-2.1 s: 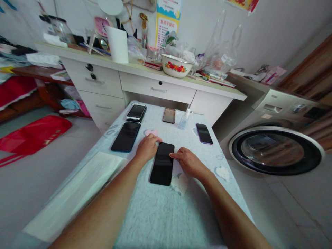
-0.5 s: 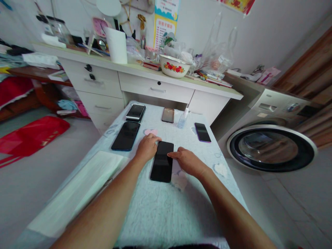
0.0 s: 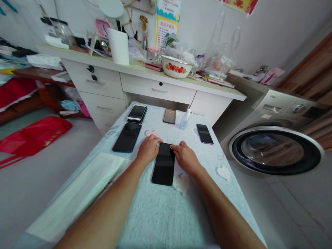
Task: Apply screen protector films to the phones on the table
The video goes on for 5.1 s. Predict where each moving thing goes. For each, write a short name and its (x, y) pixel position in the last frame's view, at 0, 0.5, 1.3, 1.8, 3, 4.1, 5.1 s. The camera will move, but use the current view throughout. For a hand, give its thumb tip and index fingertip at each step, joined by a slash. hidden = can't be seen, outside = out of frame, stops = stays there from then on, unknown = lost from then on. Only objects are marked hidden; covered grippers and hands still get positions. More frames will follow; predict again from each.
left hand: (154, 146)/(163, 143) (154, 145)/(161, 140) (155, 145)/(162, 142) (158, 144)/(161, 140) (159, 144)/(160, 140) (157, 151)/(158, 147) (163, 186)/(159, 158)
right hand: (175, 150)/(171, 147) (166, 147)/(161, 146) (178, 147)/(173, 146) (167, 142)/(165, 145) (164, 141)/(162, 143) (175, 152)/(171, 153) (173, 150)/(168, 150)

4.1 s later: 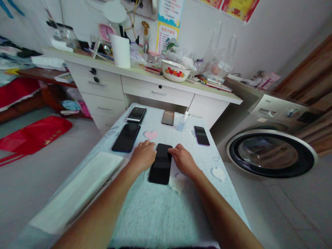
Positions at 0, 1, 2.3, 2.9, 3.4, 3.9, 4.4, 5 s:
left hand: (154, 151)/(156, 147) (160, 185)/(157, 158) (160, 184)/(156, 158) (159, 184)/(156, 158) (160, 184)/(156, 158) (158, 185)/(156, 160) (159, 184)/(156, 160) (158, 183)/(153, 154)
right hand: (172, 153)/(168, 154) (170, 150)/(165, 151) (175, 150)/(170, 148) (169, 175)/(162, 176) (172, 162)/(164, 162) (172, 148)/(168, 149) (163, 146)/(160, 149) (161, 165)/(154, 167)

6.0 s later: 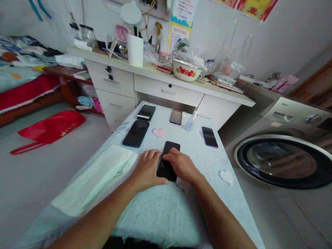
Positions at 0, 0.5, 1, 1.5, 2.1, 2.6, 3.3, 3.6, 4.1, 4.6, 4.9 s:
right hand: (169, 160)/(163, 162) (174, 152)/(168, 151) (170, 154)/(165, 154) (184, 149)/(179, 149) (177, 150)/(172, 149) (181, 148)/(177, 148) (170, 146)/(166, 148) (168, 155)/(162, 155) (165, 169)/(160, 170) (173, 150)/(167, 149) (175, 149)/(169, 147)

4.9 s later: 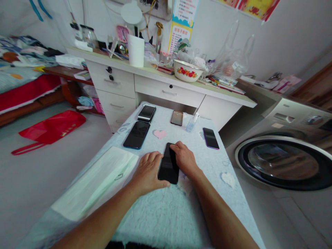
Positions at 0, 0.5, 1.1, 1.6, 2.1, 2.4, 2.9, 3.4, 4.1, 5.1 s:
left hand: (167, 183)/(164, 158) (167, 184)/(165, 159) (167, 184)/(164, 159) (165, 182)/(163, 153) (165, 182)/(164, 158) (166, 182)/(165, 158) (166, 183)/(164, 158) (167, 182)/(165, 160) (163, 140)/(168, 139) (166, 143)/(169, 142)
right hand: (176, 151)/(170, 149) (177, 150)/(171, 148) (173, 146)/(167, 146) (171, 159)/(163, 159) (171, 154)/(165, 153) (176, 149)/(170, 147) (175, 148)/(169, 146) (175, 147)/(168, 147) (178, 147)/(171, 147) (185, 149)/(179, 147)

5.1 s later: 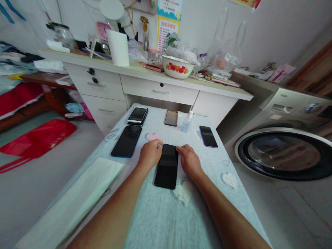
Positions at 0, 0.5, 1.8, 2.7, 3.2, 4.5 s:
right hand: (181, 151)/(175, 150) (181, 150)/(176, 148) (176, 149)/(170, 147) (172, 149)/(166, 146) (171, 150)/(164, 147) (173, 157)/(162, 156)

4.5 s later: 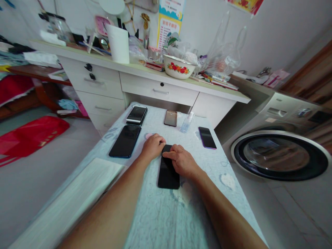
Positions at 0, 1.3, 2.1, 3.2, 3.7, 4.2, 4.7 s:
right hand: (173, 158)/(162, 156) (170, 173)/(161, 179) (172, 151)/(165, 148) (176, 155)/(169, 154) (171, 165)/(161, 169) (173, 155)/(164, 153) (176, 151)/(169, 147)

